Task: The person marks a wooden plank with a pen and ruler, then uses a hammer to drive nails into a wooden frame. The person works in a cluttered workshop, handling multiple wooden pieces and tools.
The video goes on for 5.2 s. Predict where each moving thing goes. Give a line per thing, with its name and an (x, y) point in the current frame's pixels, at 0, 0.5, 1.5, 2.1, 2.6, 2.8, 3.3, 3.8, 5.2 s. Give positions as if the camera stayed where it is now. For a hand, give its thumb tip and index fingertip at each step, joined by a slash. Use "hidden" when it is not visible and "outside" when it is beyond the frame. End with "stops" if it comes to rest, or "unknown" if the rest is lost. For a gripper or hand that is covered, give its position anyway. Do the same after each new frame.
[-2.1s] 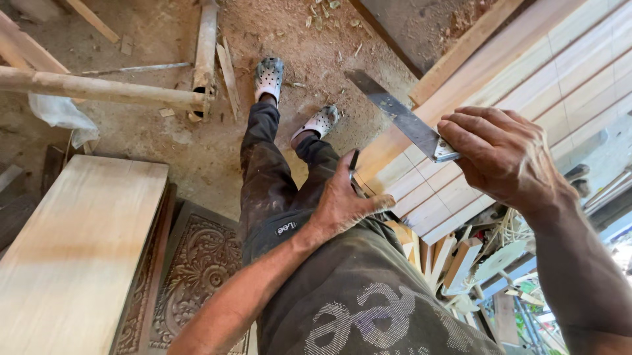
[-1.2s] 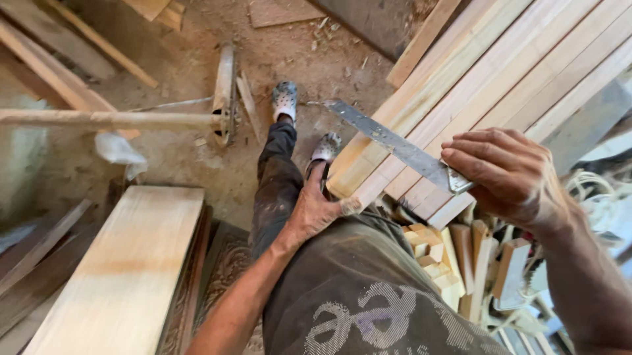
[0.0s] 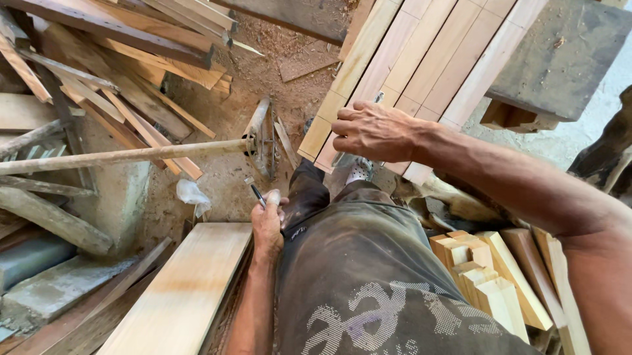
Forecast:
metal try square: (341, 158) (337, 170) (337, 175) (333, 178) (332, 178) (334, 174) (341, 172) (341, 170) (349, 165)
black pen: (258, 195) (264, 192) (314, 218) (313, 217) (320, 216) (334, 202) (344, 211) (346, 206) hidden
left hand: (275, 192)/(282, 197) (282, 192)/(284, 191) (331, 211)/(325, 201) (330, 213)/(326, 200) (333, 208)/(331, 196) (335, 205)/(337, 190) (340, 203)/(343, 191) (342, 199)/(344, 188) (351, 187)/(350, 179)
right hand: (350, 152)/(350, 146) (342, 166)/(341, 159) (337, 165)/(344, 161) (337, 170)/(341, 164) (336, 168)/(339, 162) (337, 166)/(342, 160) (344, 165)/(346, 159) (346, 162)/(349, 156) (351, 160)/(352, 154)

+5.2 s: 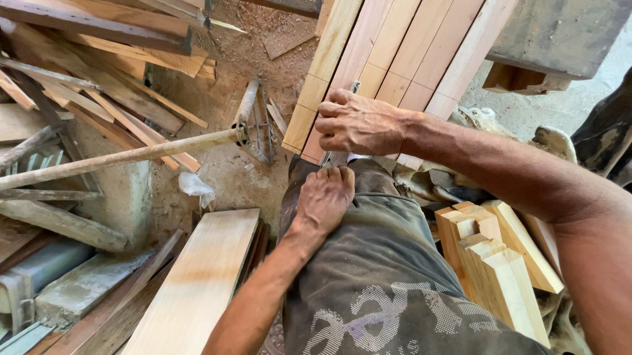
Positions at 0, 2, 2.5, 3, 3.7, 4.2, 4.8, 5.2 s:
metal try square: (333, 158) outside outside outside (590, 9) (567, 4) stops
yellowish wooden plank: (320, 71) (320, 71) (320, 71) (320, 71) (320, 71) outside outside outside
pinkish wooden plank: (345, 74) (345, 74) (345, 74) (345, 74) (345, 74) (345, 74) outside outside
right hand: (334, 152)/(335, 144) (594, 1)/(568, 4) (598, 2)/(570, 7) (599, 18)/(579, 19) (580, 32)/(561, 37) (538, 37)/(522, 45) (337, 37)/(361, 12) (337, 0)/(331, 7)

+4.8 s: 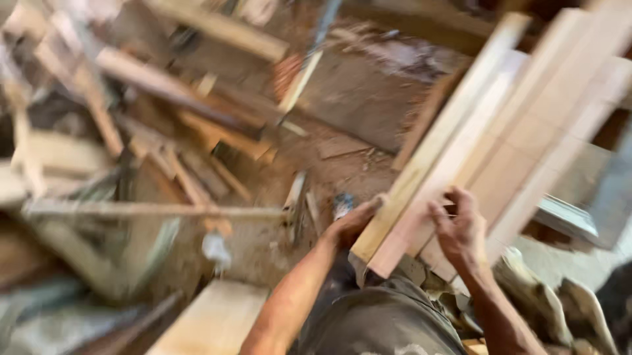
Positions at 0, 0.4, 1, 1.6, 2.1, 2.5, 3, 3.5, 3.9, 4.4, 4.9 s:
yellowish wooden plank: (439, 138) (425, 150) (418, 148) (386, 158) (340, 105) (221, 165) (203, 149) (240, 117) stops
pinkish wooden plank: (454, 163) (444, 173) (439, 160) (402, 170) (366, 121) (256, 158) (227, 136) (210, 91) stops
tan wooden plank: (499, 128) (499, 128) (499, 128) (499, 128) (499, 128) (499, 128) (499, 128) (499, 128) (499, 128) (447, 132) (450, 114)
tan wooden plank: (523, 138) (523, 138) (523, 138) (523, 138) (523, 138) (523, 138) (523, 138) (523, 138) (523, 138) (523, 138) (474, 127)
left hand: (380, 199)/(394, 206) (371, 211)/(396, 227) (356, 211)/(375, 218) (305, 215)/(331, 195) (242, 220)/(250, 170) (166, 212)/(187, 195) (158, 153)/(172, 150) (269, 184)/(270, 180) (321, 182)/(322, 175) (386, 181)/(407, 204) (385, 169)/(407, 186)
right hand: (437, 206)/(453, 193) (448, 192)/(433, 186) (426, 194)/(386, 175) (354, 173)/(347, 161) (302, 151)/(300, 151) (193, 167)/(207, 179) (150, 123)/(167, 136) (260, 149)/(268, 143) (363, 179)/(371, 166) (460, 236)/(466, 224) (400, 194)/(421, 169)

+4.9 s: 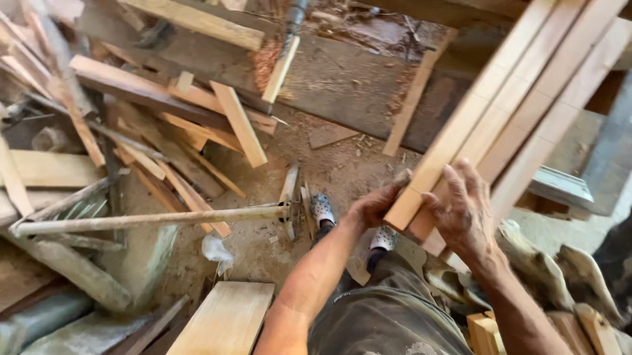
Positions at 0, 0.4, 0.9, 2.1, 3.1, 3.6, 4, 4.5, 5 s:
tan wooden plank: (472, 108) (454, 107) (387, 165) (195, 141) stops
tan wooden plank: (494, 118) (471, 127) (400, 164) (194, 107) (194, 107) (194, 107) (194, 107) (194, 107) hidden
reddish-tan wooden plank: (533, 113) (533, 113) (533, 113) (533, 113) (533, 113) (494, 119) (443, 140) (349, 126) (161, 120)
pale pink wooden plank: (553, 138) (553, 138) (553, 138) (553, 138) (553, 138) (531, 135) (450, 167) (261, 115) (99, 111)
left hand: (406, 171)/(429, 186) (373, 184)/(393, 195) (297, 275)/(289, 228) (261, 165)/(257, 163) (374, 185)/(385, 203) (419, 179)/(430, 210) (342, 226)/(332, 229) (299, 254)/(282, 235) (189, 167)/(201, 169)
right hand: (428, 199)/(449, 171) (412, 194)/(450, 167) (391, 173)/(368, 173) (216, 141)/(223, 128) (480, 180)/(511, 164) (487, 194)/(490, 181) (437, 191)/(419, 181) (319, 193)/(316, 177) (142, 117)/(161, 86)

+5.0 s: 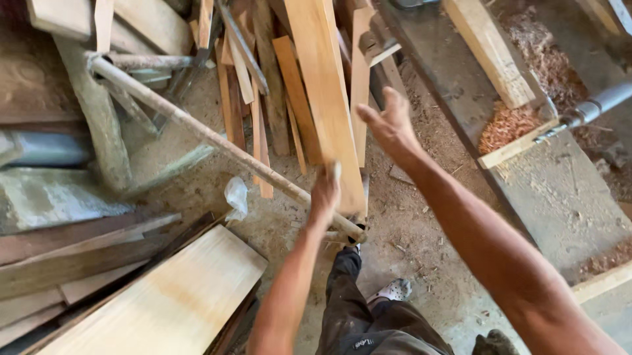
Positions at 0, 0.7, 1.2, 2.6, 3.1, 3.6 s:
reddish-tan wooden plank: (324, 89) (335, 110) stops
metal pipe sawhorse: (222, 146) (222, 146) (260, 172) (206, 210) (238, 200) (207, 196)
left hand: (333, 168)/(330, 167) (351, 248)/(352, 261) (349, 209)/(342, 214) (293, 281)/(285, 284) (317, 265)/(308, 267) (292, 286)/(283, 287)
right hand: (355, 108)/(388, 86) (442, 133)/(444, 115) (443, 128)/(447, 112) (455, 127)/(457, 123) unknown

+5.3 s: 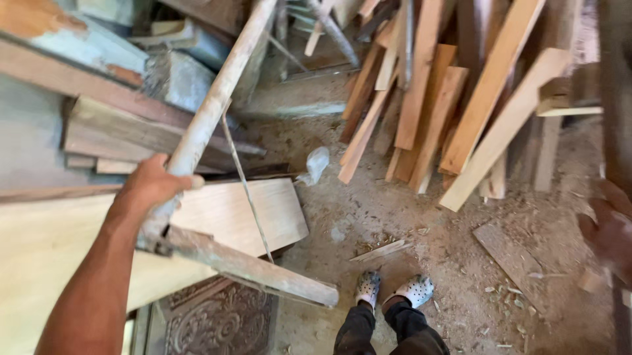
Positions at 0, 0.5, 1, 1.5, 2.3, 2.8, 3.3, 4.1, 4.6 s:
metal pipe sawhorse: (222, 89) (178, 83) (217, 70) (253, 83) (249, 39) outside outside (231, 4) (231, 4)
left hand: (202, 182)/(177, 161) (145, 143)/(126, 117) (140, 128)/(130, 113) (177, 163)/(164, 138) (144, 92)/(142, 83) (96, 41)/(69, 3) (254, 265)/(250, 268) (253, 237)/(255, 233) (264, 224)/(265, 222)

